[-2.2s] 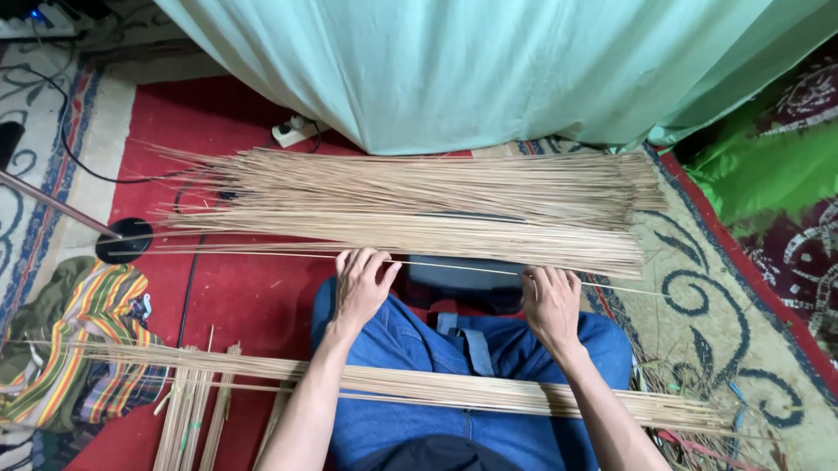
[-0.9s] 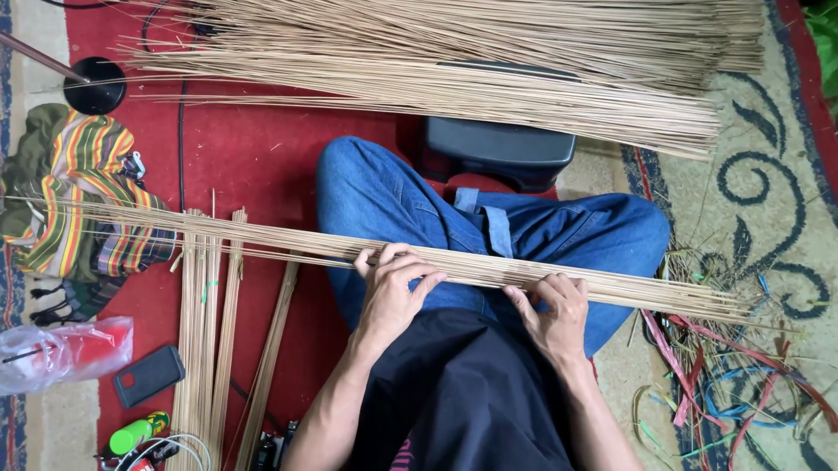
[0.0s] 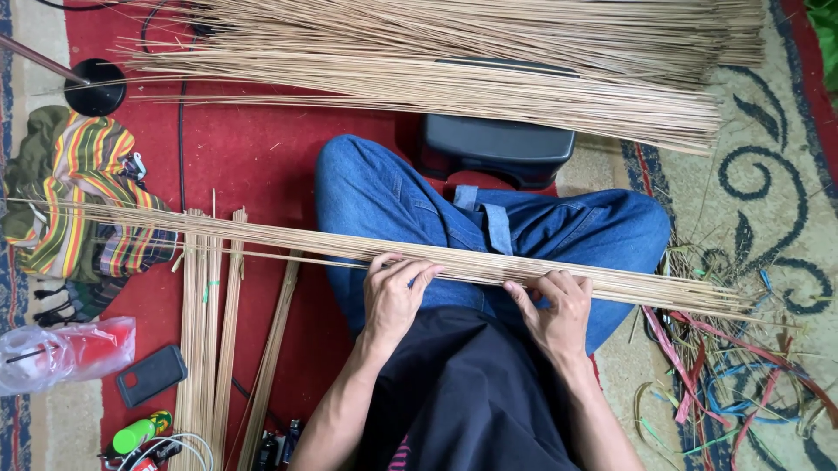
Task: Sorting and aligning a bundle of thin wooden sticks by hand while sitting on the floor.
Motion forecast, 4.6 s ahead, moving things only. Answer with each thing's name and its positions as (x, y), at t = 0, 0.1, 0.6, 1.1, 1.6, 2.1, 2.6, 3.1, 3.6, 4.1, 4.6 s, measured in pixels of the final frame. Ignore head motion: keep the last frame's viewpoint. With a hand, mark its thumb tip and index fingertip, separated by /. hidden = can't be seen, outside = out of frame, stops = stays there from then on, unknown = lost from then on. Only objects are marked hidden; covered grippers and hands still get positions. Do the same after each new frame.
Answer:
slim bundle of thin wooden sticks: (406, 258) (407, 257) (406, 263) (408, 256) (384, 252) (400, 255) stops
single thin wooden stick: (426, 275) (427, 274) (422, 279) (419, 272) (405, 270) (411, 279) (439, 278) (471, 284) (479, 288) (479, 299) (477, 304)
left hand: (442, 268)/(439, 268) (441, 264)/(435, 267) (414, 253)/(411, 263) (318, 311)/(316, 303) (425, 278)/(413, 253) (445, 282)/(444, 277) (471, 285)/(486, 280) (514, 294)/(537, 287) (519, 297)/(545, 292) (521, 309)/(543, 302) (523, 315)/(544, 304)
right hand: (505, 283)/(525, 291) (506, 284)/(525, 291) (503, 285)/(522, 293) (503, 275)/(520, 281) (481, 276)/(499, 279) (452, 294)/(462, 277) (494, 285)/(496, 288) (539, 302)/(535, 301) (549, 306)/(558, 302) (544, 315)/(543, 318) (554, 316)/(545, 318)

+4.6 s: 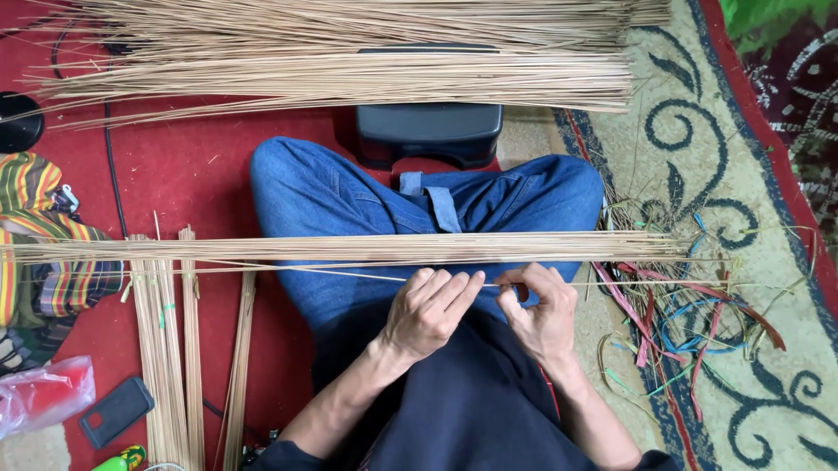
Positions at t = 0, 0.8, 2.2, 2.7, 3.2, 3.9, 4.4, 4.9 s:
single thin wooden stick: (426, 281) (420, 291) (400, 288) (399, 291) (396, 291) (396, 291) (398, 282) (400, 282)
left hand: (468, 285)/(488, 271) (460, 293)/(482, 276) (435, 291)/(450, 286) (431, 297)/(446, 293) (430, 298)/(448, 291) (447, 300)/(451, 298) (447, 291)/(453, 287) (441, 289)/(447, 282)
right hand: (503, 282)/(495, 285) (490, 288)/(490, 290) (464, 303)/(458, 294) (459, 306)/(454, 301) (460, 301)/(458, 302) (545, 263)/(536, 255) (542, 246)/(555, 239) (506, 263)/(508, 255)

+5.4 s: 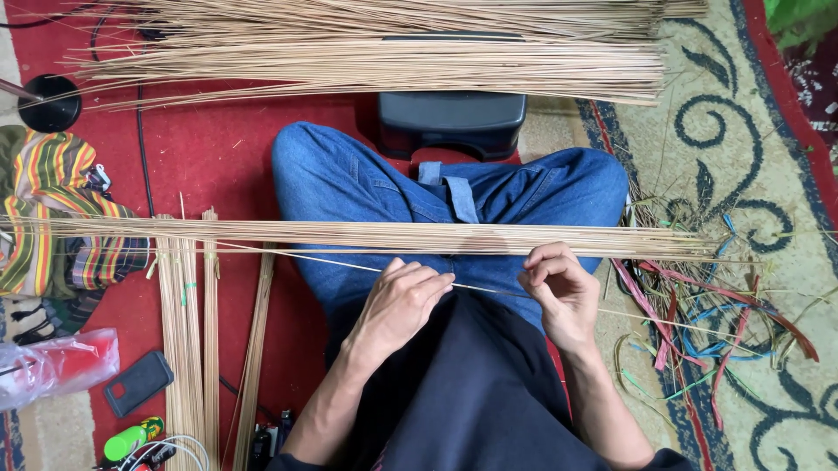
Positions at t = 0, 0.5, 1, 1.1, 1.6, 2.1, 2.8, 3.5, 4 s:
single thin wooden stick: (414, 276) (415, 275) (417, 277) (416, 278) (415, 280) (415, 280) (414, 282) (407, 269) (397, 255)
left hand: (451, 284)/(457, 282) (451, 284)/(456, 280) (450, 285)/(455, 281) (449, 285)/(454, 282) (448, 286)/(455, 284) (449, 286)/(454, 284) (446, 287)/(453, 285) (421, 273)/(428, 268) (378, 260)/(388, 253)
right hand: (518, 273)/(530, 285) (515, 282)/(529, 281) (512, 285)/(528, 296) (509, 288)/(529, 298) (511, 286)/(537, 296) (505, 288)/(532, 297) (505, 288)/(530, 301) (500, 264)/(506, 278) (490, 264)/(498, 250)

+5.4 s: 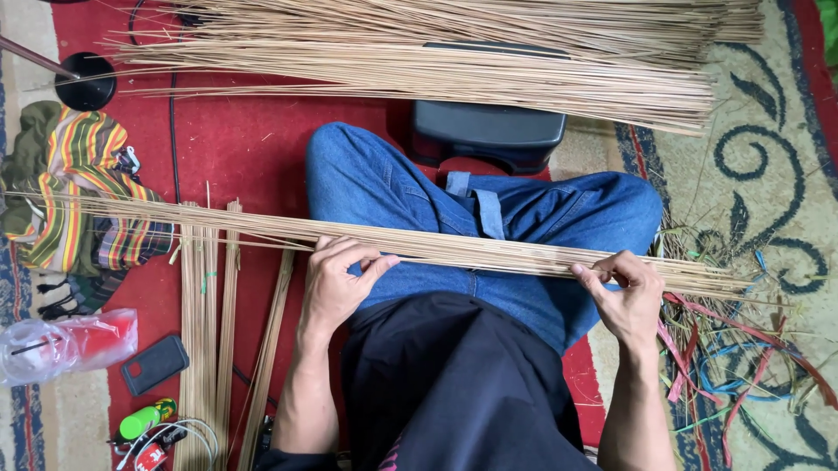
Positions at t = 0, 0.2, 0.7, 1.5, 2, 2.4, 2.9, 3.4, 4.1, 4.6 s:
single thin wooden stick: hidden hidden hidden hidden hidden hidden hidden hidden (442, 98) (441, 127)
left hand: (399, 256)/(382, 264) (400, 254)/(383, 262) (396, 240)/(384, 234) (436, 257)/(429, 242) (434, 253)/(428, 247) (433, 258)/(433, 230) (441, 227)/(431, 191) (412, 127)/(407, 90) (409, 132)/(398, 95) (417, 124)/(398, 103)
right hand: (578, 268)/(593, 279) (577, 267)/(593, 277) (562, 258)/(580, 256) (526, 266)/(538, 264) (522, 261)/(533, 260) (507, 272)/(528, 237) (505, 227)/(520, 199) (518, 115)/(519, 90) (526, 107)/(525, 109) (537, 147)/(540, 146)

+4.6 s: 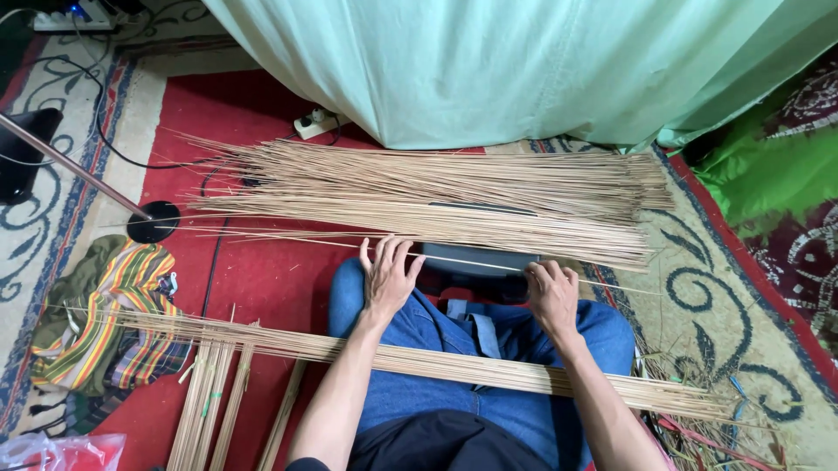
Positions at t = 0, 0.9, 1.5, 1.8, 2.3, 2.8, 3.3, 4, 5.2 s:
single thin wooden stick: (445, 259) (445, 327) (471, 357) (473, 357) (469, 334) (469, 333) (455, 368) (447, 367) (453, 355)
left hand: (426, 256)/(412, 242) (433, 326)/(431, 322) (363, 351)/(370, 345) (362, 350)/(368, 346) (326, 366)/(327, 357) (314, 357)/(318, 352) (378, 372)/(360, 362) (431, 369)/(432, 365) (395, 356)/(398, 355)
right hand: (525, 274)/(526, 272) (514, 344)/(517, 344) (569, 349)/(570, 354) (570, 360)/(568, 364) (574, 364)/(574, 372) (560, 357)/(557, 366) (543, 380)/(542, 380) (512, 375)/(514, 372) (527, 361)/(524, 363)

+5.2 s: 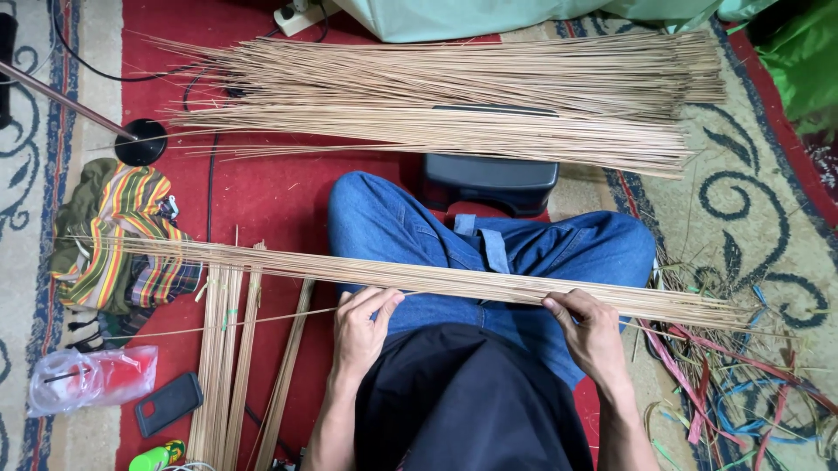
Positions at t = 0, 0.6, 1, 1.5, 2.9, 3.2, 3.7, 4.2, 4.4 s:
single thin wooden stick: (465, 294) (473, 320) (493, 327) (542, 304) (557, 305) (559, 313) (524, 325) (518, 306) (492, 313)
left hand: (402, 296)/(406, 295) (457, 321)/(458, 314) (458, 319)/(458, 322) (402, 291)/(407, 292) (387, 288)/(391, 282) (397, 304)/(389, 294) (493, 321)/(497, 316) (414, 307)/(414, 302) (462, 314)/(463, 313)
right hand: (545, 301)/(542, 303) (508, 330)/(505, 322) (485, 338)/(489, 329) (536, 310)/(534, 307) (551, 306)/(546, 311) (556, 314)/(552, 314) (514, 327)/(509, 322) (557, 311)/(555, 308) (527, 318)/(525, 314)

